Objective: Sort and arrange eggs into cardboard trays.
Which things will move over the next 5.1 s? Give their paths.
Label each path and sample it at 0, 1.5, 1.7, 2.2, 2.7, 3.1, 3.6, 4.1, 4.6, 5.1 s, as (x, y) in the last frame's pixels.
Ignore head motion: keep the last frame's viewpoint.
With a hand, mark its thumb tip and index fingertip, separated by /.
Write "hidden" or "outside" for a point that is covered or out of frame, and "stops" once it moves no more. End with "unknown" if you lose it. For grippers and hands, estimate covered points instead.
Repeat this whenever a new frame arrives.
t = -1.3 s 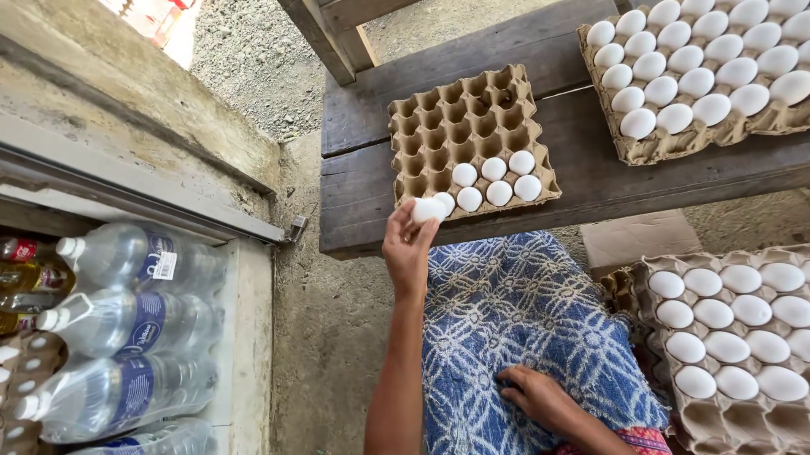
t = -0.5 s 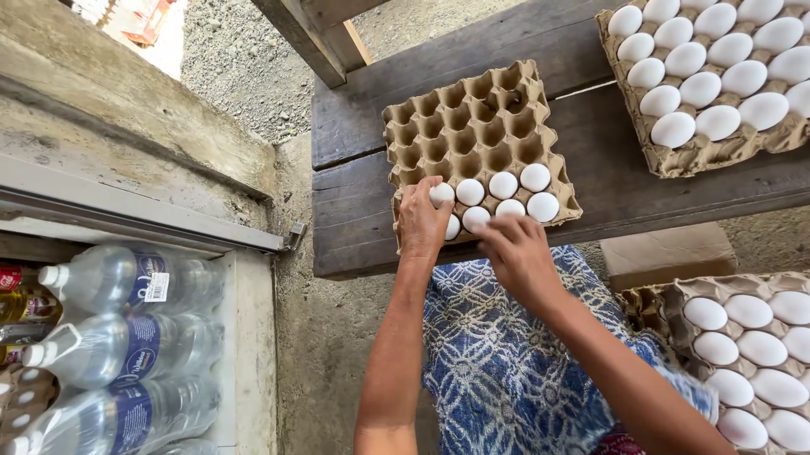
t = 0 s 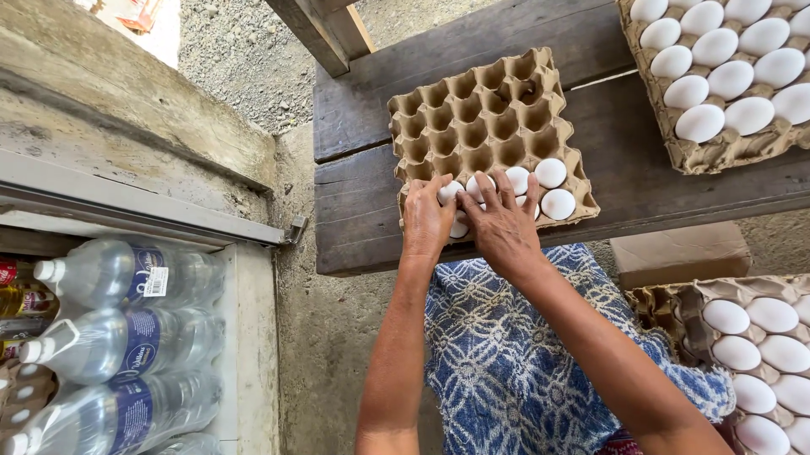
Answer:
blue and white patterned cloth: (538, 354) (516, 342) (516, 341) (536, 350) (554, 353) (553, 361) (545, 355) (538, 355) stops
left hand: (452, 198)/(448, 175) (570, 427)/(585, 414) (574, 426)/(590, 420) outside outside/(505, 450) outside (477, 454)/outside (561, 410)/(565, 402) (546, 387)/(550, 378) (543, 390)/(548, 381)
right hand: (469, 218)/(461, 193) (657, 428)/(651, 409) (657, 442)/(653, 429) outside outside outside outside outside outside outside

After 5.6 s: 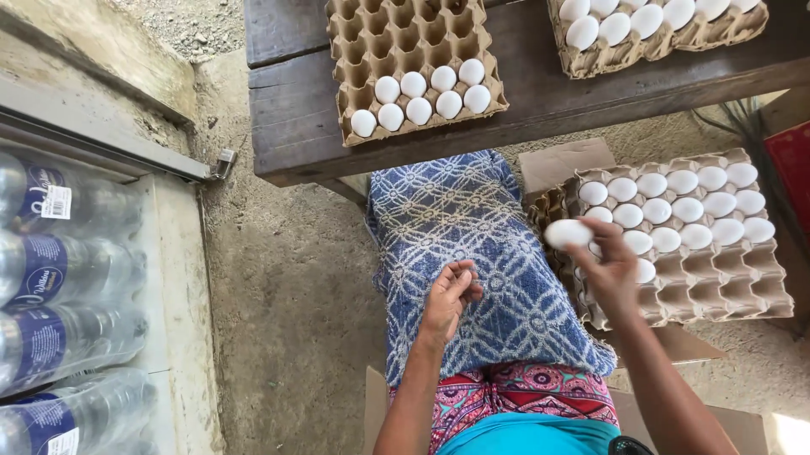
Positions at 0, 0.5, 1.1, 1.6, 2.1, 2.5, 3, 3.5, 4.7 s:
white egg: (568, 234) (447, 236) (451, 241) (445, 239) (460, 247) (454, 250) (454, 240) (455, 241) (405, 203)
left hand: (465, 273)/(471, 266) (434, 242)/(440, 230) (441, 245)/(442, 245) (445, 247)/(437, 228) (438, 242)/(451, 235) (444, 246)/(452, 235) (451, 254)/(435, 226) (451, 249)/(446, 232) (396, 212)/(397, 196)
right hand: (569, 248)/(581, 221) (448, 248)/(447, 226) (445, 260)/(446, 219) (447, 259)/(444, 223) (448, 253)/(456, 233) (457, 241)/(448, 240) (451, 244)/(449, 225) (454, 243)/(445, 225) (446, 261)/(442, 257)

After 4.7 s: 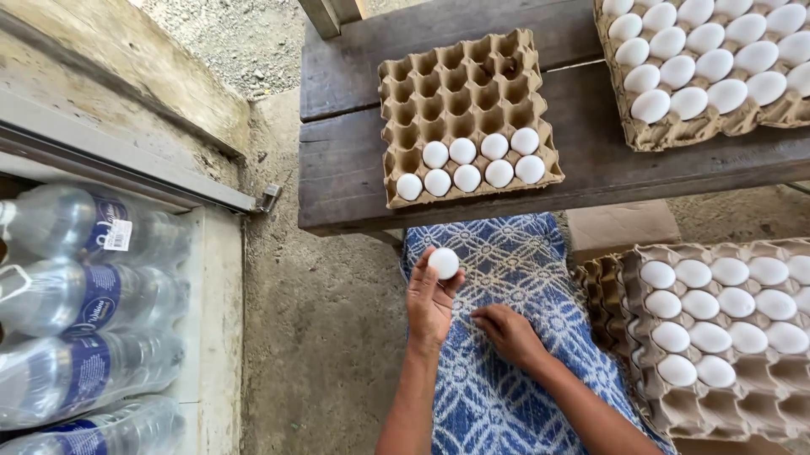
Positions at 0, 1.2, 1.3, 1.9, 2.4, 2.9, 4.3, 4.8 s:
white egg: (443, 263) (411, 165) (413, 165) (421, 155) stops
white egg: (715, 372) (715, 372) (715, 372) (715, 372) (715, 372) (718, 356) (508, 362) (508, 358)
left hand: (432, 270)/(434, 252) (413, 174)/(413, 151) (416, 176)/(415, 152) (498, 303)/(496, 301) (503, 335)/(506, 328) (507, 338)/(510, 329) (476, 334)/(512, 332) (478, 337)/(512, 330)
right hand: (479, 320)/(475, 314) (479, 329)/(474, 325) (479, 329)/(474, 325) (488, 345)/(483, 333) (561, 400)/(555, 388) (694, 357)/(729, 341) (509, 369)/(510, 344) (493, 369)/(501, 335)

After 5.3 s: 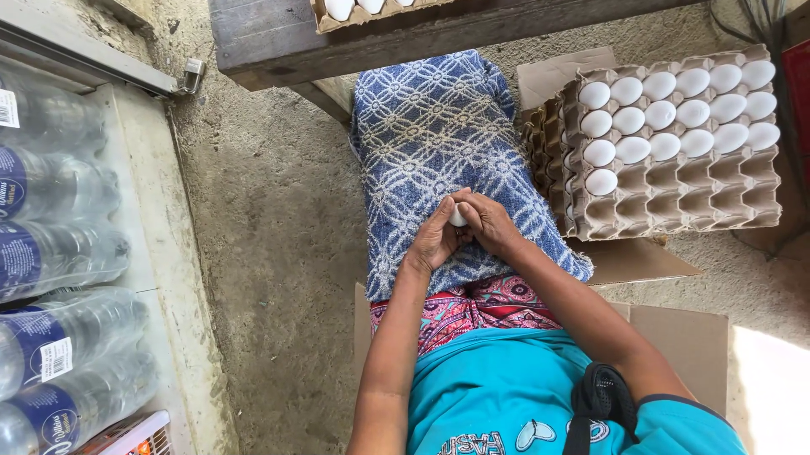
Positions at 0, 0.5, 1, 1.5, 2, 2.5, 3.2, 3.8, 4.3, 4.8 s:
white egg: (458, 215) (460, 210) (464, 206) (461, 207) (458, 207) (462, 214) (469, 209) (465, 218) (452, 158) outside
left hand: (446, 199)/(468, 192) (441, 196)/(468, 193) (470, 210)/(464, 186) (475, 217)/(464, 190) (454, 204)/(454, 198) (451, 203)/(461, 207) (456, 203)/(468, 202) (464, 220)/(465, 208) (444, 167)/(448, 150) outside
right hand: (460, 206)/(451, 196) (445, 219)/(450, 198) (472, 192)/(457, 189) (470, 191)/(462, 199) (464, 201)/(459, 193) (462, 199)/(458, 200) (478, 189)/(466, 197) (472, 197)/(461, 199) (466, 217)/(460, 209) (502, 70)/(491, 66)

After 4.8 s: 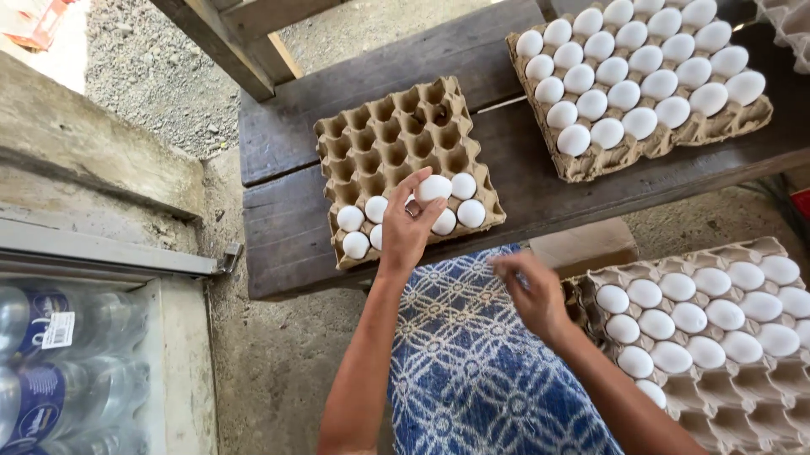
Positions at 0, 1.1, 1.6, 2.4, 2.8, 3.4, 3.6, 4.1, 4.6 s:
white egg: (434, 190) (470, 160) (460, 143) (460, 143) (460, 143) (460, 143) hidden hidden hidden
white egg: (649, 394) (649, 394) (649, 394) (637, 366) (643, 363) (471, 398) (476, 404) stops
left hand: (444, 200)/(429, 170) (462, 176)/(461, 155) (518, 380)/(522, 365) (485, 371)/(486, 361) (482, 376)/(481, 362) (447, 381)/(474, 374) (445, 381)/(474, 362) (465, 387)/(486, 374) (459, 380)/(476, 373)
right hand: (503, 266)/(492, 262) (515, 194)/(511, 180) (548, 393)/(544, 384) (614, 366)/(641, 346) (622, 365)/(649, 348) (463, 412)/(463, 382) (469, 421)/(468, 385) (480, 383)/(471, 383) (472, 418)/(462, 383)

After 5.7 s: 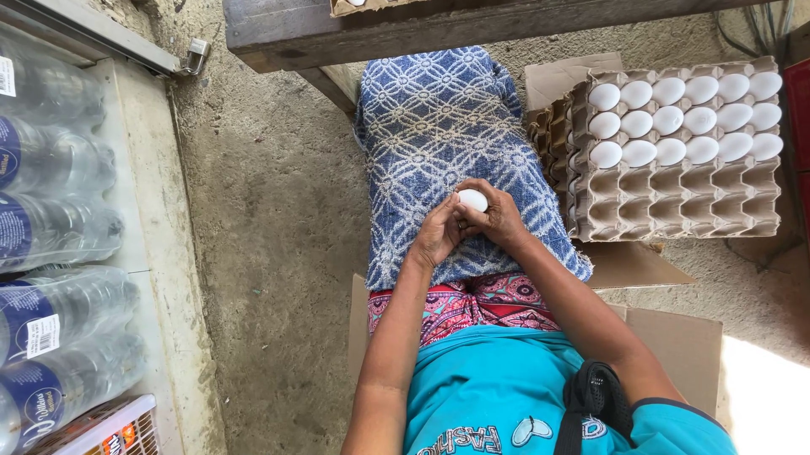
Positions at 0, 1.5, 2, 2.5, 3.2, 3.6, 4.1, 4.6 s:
right hand: (457, 205)/(459, 188) (447, 206)/(444, 188) (464, 183)/(450, 190) (450, 209)/(449, 187) (455, 198)/(453, 181) (454, 216)/(452, 181) (454, 209)/(458, 191) (454, 210)/(456, 181)

